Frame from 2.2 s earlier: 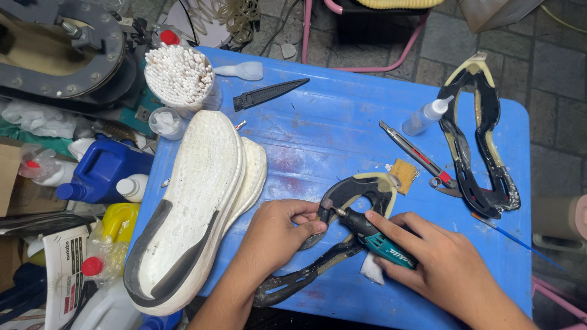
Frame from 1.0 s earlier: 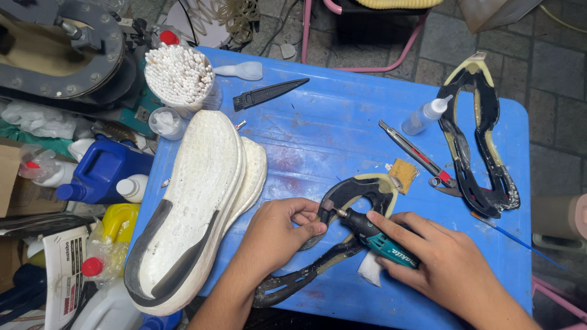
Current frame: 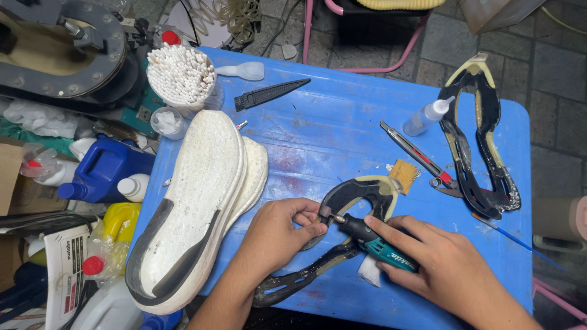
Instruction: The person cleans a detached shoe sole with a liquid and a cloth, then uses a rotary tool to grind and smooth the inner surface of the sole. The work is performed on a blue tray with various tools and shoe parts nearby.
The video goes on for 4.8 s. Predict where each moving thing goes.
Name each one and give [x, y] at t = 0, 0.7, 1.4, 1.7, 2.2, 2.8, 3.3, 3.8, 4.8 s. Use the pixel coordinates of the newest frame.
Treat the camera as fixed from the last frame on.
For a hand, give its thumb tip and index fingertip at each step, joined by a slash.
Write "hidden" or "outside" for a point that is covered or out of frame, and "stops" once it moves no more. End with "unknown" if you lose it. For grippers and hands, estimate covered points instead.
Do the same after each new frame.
teal and black Makita rotary tool: [376, 245] [386, 231] [379, 236] [377, 240] [395, 227] [389, 228] [385, 229] [379, 236] [382, 234]
left hand: [325, 231]/[322, 212] [325, 231]/[320, 209] [324, 230]/[320, 215] [324, 229]/[324, 210] [323, 229]/[320, 206] [330, 233]/[331, 197] stops
right hand: [387, 271]/[365, 215] [383, 258]/[378, 198] [381, 261]/[369, 205] [383, 265]/[367, 209] [391, 252]/[391, 197] [380, 252]/[385, 195] [378, 253]/[379, 194] [377, 259]/[375, 204] [379, 255]/[379, 201]

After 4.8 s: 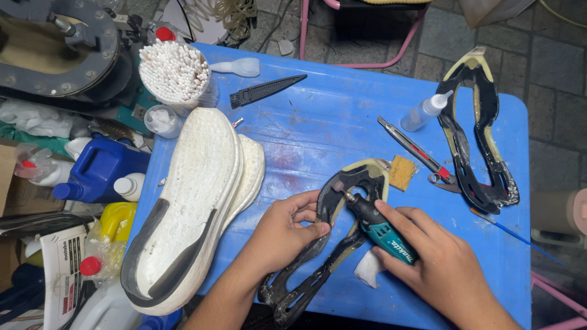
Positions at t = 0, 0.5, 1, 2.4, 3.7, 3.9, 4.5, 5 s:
teal and black Makita rotary tool: [382, 232] [380, 230] [383, 232] [380, 243] [383, 247] [383, 246] [396, 244] [392, 241]
left hand: [328, 230]/[330, 195] [328, 230]/[333, 194] [328, 232]/[333, 196] [328, 234]/[333, 200] [328, 236]/[336, 199] [329, 236]/[336, 196] [326, 247]/[339, 211] [328, 241]/[333, 207]
right hand: [378, 253]/[378, 199] [375, 252]/[377, 198] [375, 253]/[375, 197] [385, 269]/[372, 214] [394, 273]/[371, 221] [396, 271]/[373, 219] [405, 269]/[386, 219] [404, 266]/[378, 214]

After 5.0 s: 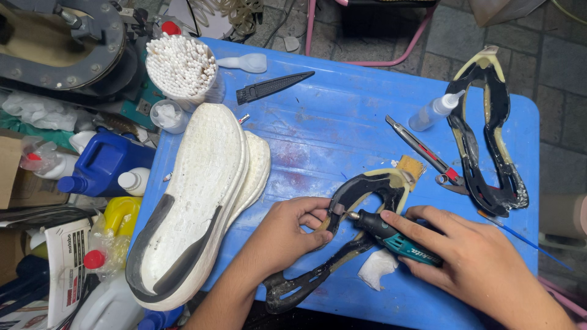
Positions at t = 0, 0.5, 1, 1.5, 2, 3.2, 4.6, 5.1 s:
teal and black Makita rotary tool: [396, 241] [395, 243] [391, 245] [388, 245] [389, 244] [414, 239] [396, 228] [388, 235]
left hand: [331, 240]/[337, 205] [332, 240]/[335, 206] [331, 240]/[335, 204] [331, 239]/[331, 202] [331, 238]/[334, 203] [327, 204]/[329, 191] [322, 203]/[330, 197] [322, 203]/[331, 196]
right hand: [408, 266]/[383, 214] [409, 269]/[383, 215] [402, 269]/[381, 216] [399, 269]/[378, 219] [400, 267]/[380, 216] [409, 266]/[412, 210] [390, 251]/[394, 195] [383, 258]/[382, 201]

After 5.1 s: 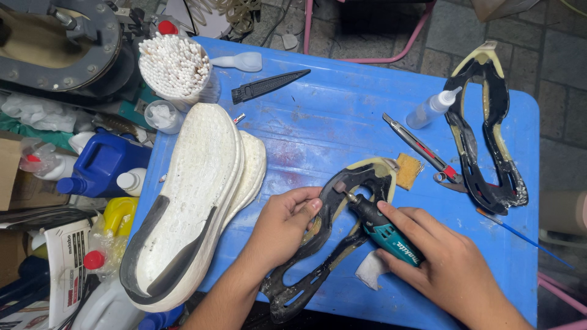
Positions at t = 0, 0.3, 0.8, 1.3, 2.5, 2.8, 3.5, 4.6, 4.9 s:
teal and black Makita rotary tool: [385, 234] [390, 231] [388, 232] [384, 236] [381, 245] [386, 240] [401, 226] [395, 230] [386, 236]
right hand: [381, 257]/[380, 200] [383, 255]/[387, 200] [382, 255]/[384, 199] [377, 260]/[376, 203] [384, 269]/[372, 212] [382, 265]/[376, 205] [397, 250]/[400, 198] [389, 252]/[390, 199] [383, 260]/[381, 205]

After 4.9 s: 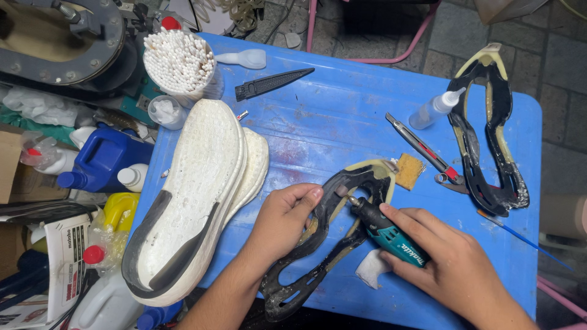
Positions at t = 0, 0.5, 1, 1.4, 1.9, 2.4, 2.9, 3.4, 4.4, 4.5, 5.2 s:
teal and black Makita rotary tool: [388, 236] [389, 237] [381, 243] [381, 243] [398, 228] [376, 247] [399, 228] [389, 235] [385, 243] [388, 241] [380, 249]
right hand: [384, 260]/[383, 204] [385, 261]/[383, 203] [381, 268]/[376, 211] [384, 270]/[376, 212] [395, 251]/[396, 198] [379, 271]/[371, 216] [395, 252]/[398, 198] [384, 259]/[383, 203] [384, 270]/[380, 215] [385, 267]/[383, 212] [383, 276]/[374, 224]

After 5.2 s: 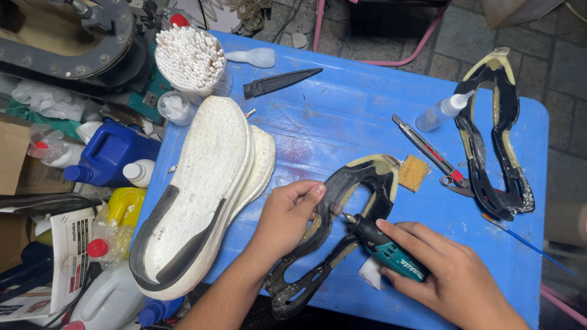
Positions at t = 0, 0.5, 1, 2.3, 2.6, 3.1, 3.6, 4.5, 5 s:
teal and black Makita rotary tool: [385, 248] [403, 242] [402, 238] [398, 239] [395, 240] [395, 239] [394, 243] [397, 237] [392, 245]
left hand: [321, 189]/[332, 190] [340, 190]/[340, 187] [337, 188]/[338, 187] [336, 185]/[338, 185] stops
right hand: [388, 275]/[379, 223] [404, 266]/[396, 215] [404, 263]/[396, 212] [401, 264]/[390, 210] [400, 266]/[389, 214] [401, 265]/[391, 211] [399, 266]/[386, 212] [398, 261]/[394, 208] [399, 268]/[387, 219]

